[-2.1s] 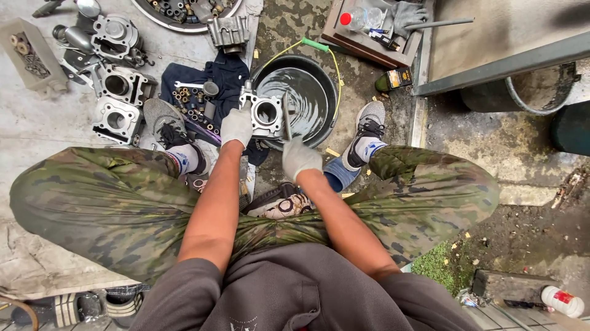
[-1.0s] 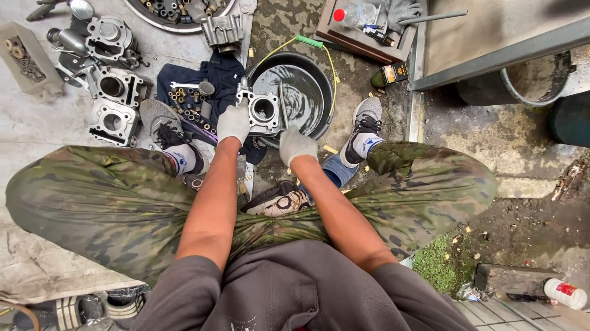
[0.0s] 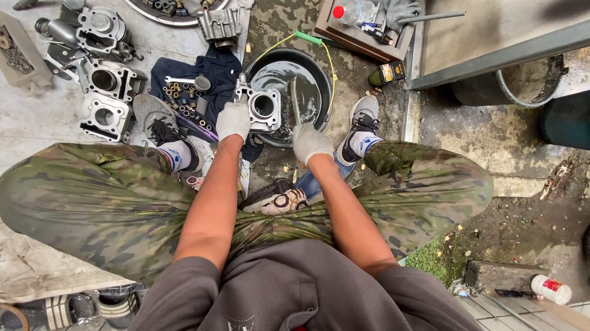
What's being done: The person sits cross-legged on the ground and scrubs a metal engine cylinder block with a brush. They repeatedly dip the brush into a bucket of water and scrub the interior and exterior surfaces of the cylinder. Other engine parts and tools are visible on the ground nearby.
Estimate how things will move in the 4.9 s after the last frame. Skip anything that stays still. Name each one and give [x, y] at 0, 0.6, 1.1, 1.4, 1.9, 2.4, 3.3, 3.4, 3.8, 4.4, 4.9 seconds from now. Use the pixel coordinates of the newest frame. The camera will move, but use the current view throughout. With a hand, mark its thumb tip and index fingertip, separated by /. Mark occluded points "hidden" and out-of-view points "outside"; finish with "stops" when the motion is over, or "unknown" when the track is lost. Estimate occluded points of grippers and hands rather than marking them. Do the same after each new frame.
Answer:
silver engine cylinder block: [262, 108] [261, 107] [261, 108] [259, 108] [260, 108] [261, 109] [263, 113] [262, 115] [262, 117] [256, 122] [258, 124]
long-handled scrub brush: [296, 105] [285, 108] [284, 105] [300, 107] [295, 99] [281, 115] [282, 102] [283, 112] [299, 104] [294, 113] [280, 120]
right hand: [298, 129]/[302, 138] [283, 137]/[288, 142] [281, 135]/[287, 142] [298, 135]/[302, 142] [294, 121]/[302, 130] [281, 144]/[288, 148] [289, 132]/[293, 135] [287, 142]/[294, 146] [298, 126]/[304, 135] [301, 132]/[308, 141] [295, 147]/[300, 151]

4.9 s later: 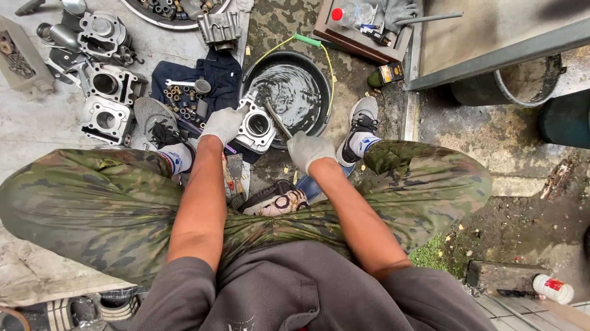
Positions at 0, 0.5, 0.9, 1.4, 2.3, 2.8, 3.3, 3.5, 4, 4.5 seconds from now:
long-handled scrub brush: [278, 121] [273, 111] [273, 112] [276, 122] [276, 112] [282, 118] [275, 111] [285, 119] [287, 120] [275, 108]
left hand: [241, 114]/[245, 111] [239, 114]/[247, 108] [241, 113]/[246, 109] [243, 113]/[247, 109] [243, 113]/[250, 108] [241, 116]/[250, 110] [240, 115]/[251, 107] [240, 116]/[250, 108] [242, 115]/[251, 108] [255, 103]/[243, 112]
right hand: [294, 147]/[299, 152] [292, 132]/[296, 133] [289, 136]/[293, 138] [295, 148]/[299, 150] [294, 135]/[300, 137] [304, 139]/[310, 140] [294, 135]/[300, 136] [306, 139]/[311, 142] [304, 140]/[311, 144] [290, 135]/[295, 136]

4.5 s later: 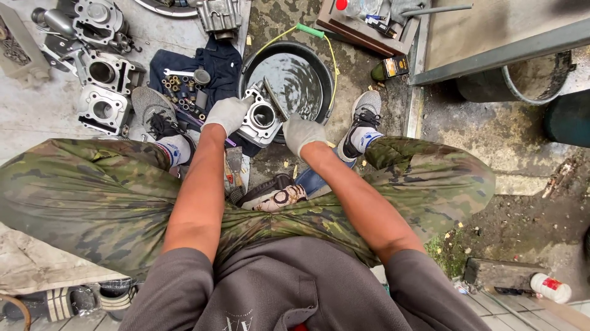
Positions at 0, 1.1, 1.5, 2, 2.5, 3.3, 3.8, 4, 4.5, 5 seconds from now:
silver engine cylinder block: [262, 117] [266, 115] [267, 116] [263, 117] [262, 113] [247, 115] [244, 117] [251, 117] [257, 117] [260, 117]
long-handled scrub brush: [276, 101] [286, 110] [293, 103] [301, 116] [296, 117] [276, 101] [278, 99] [296, 92] [293, 97] [286, 91]
left hand: [255, 96]/[243, 105] [247, 109]/[253, 101] [247, 118]/[253, 106] [242, 123]/[247, 112] [238, 123]/[242, 114] [237, 124]/[237, 112] [233, 127]/[231, 112] [234, 127]/[233, 111] [237, 124]/[238, 111] [239, 123]/[242, 110]
right hand: [291, 130]/[296, 131] [296, 136]/[300, 139] [300, 123]/[306, 131] [303, 127]/[307, 138] [298, 160]/[304, 150] [284, 124]/[282, 130] [288, 122]/[285, 127] [303, 117]/[300, 124] [294, 121]/[294, 128] [290, 116]/[294, 122]

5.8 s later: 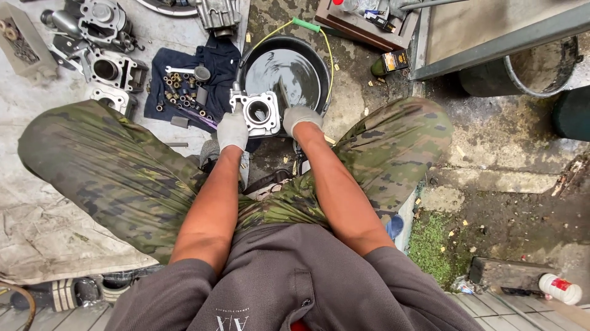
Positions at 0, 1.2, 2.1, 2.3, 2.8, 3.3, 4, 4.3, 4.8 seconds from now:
long-handled scrub brush: [285, 96] [282, 91] [274, 101] [273, 95] [269, 95] [269, 110] [268, 100] [266, 87] [270, 103]
left hand: [236, 122]/[237, 110] [242, 114]/[245, 101] [232, 117]/[232, 102] stops
right hand: [287, 115]/[294, 123] [285, 118]/[291, 124] [281, 134]/[285, 136] [277, 128]/[282, 132] [276, 125]/[281, 129] [278, 142]/[282, 144] [276, 129]/[281, 133] [274, 119]/[279, 122] [274, 132]/[280, 138]

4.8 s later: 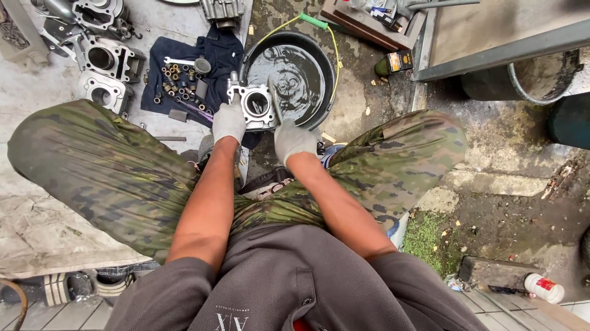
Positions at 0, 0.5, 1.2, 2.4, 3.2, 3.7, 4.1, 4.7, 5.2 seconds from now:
long-handled scrub brush: [276, 102] [275, 100] [275, 104] [276, 95] [278, 90] [304, 84] [290, 98] [276, 105] [274, 90]
right hand: [280, 132]/[285, 138] [279, 132]/[284, 138] [283, 134]/[288, 138] [281, 129]/[284, 134] [279, 122]/[284, 127] [302, 105]/[308, 112] [292, 117]/[300, 127] [287, 132]/[293, 135] [280, 124]/[283, 126]

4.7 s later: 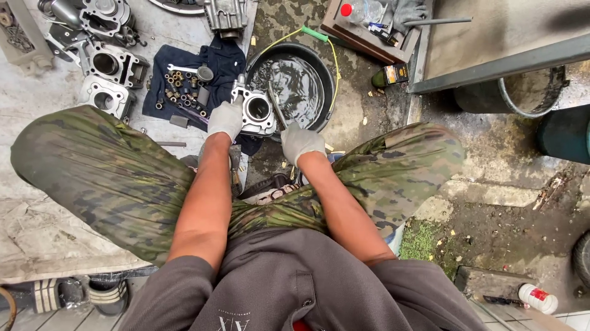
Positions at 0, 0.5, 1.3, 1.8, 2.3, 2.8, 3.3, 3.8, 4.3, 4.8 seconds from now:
long-handled scrub brush: [277, 110] [277, 95] [277, 91] [278, 103] [278, 105] [279, 92] [275, 97] [276, 110] [279, 88] [276, 98]
right hand: [288, 137]/[294, 140] [282, 129]/[284, 131] [281, 120]/[286, 123] [282, 132]/[286, 136] [280, 135]/[285, 139] [280, 120]/[286, 124] [280, 130]/[285, 133] [279, 141]/[285, 146] [278, 116]/[286, 121] [278, 130]/[285, 135]

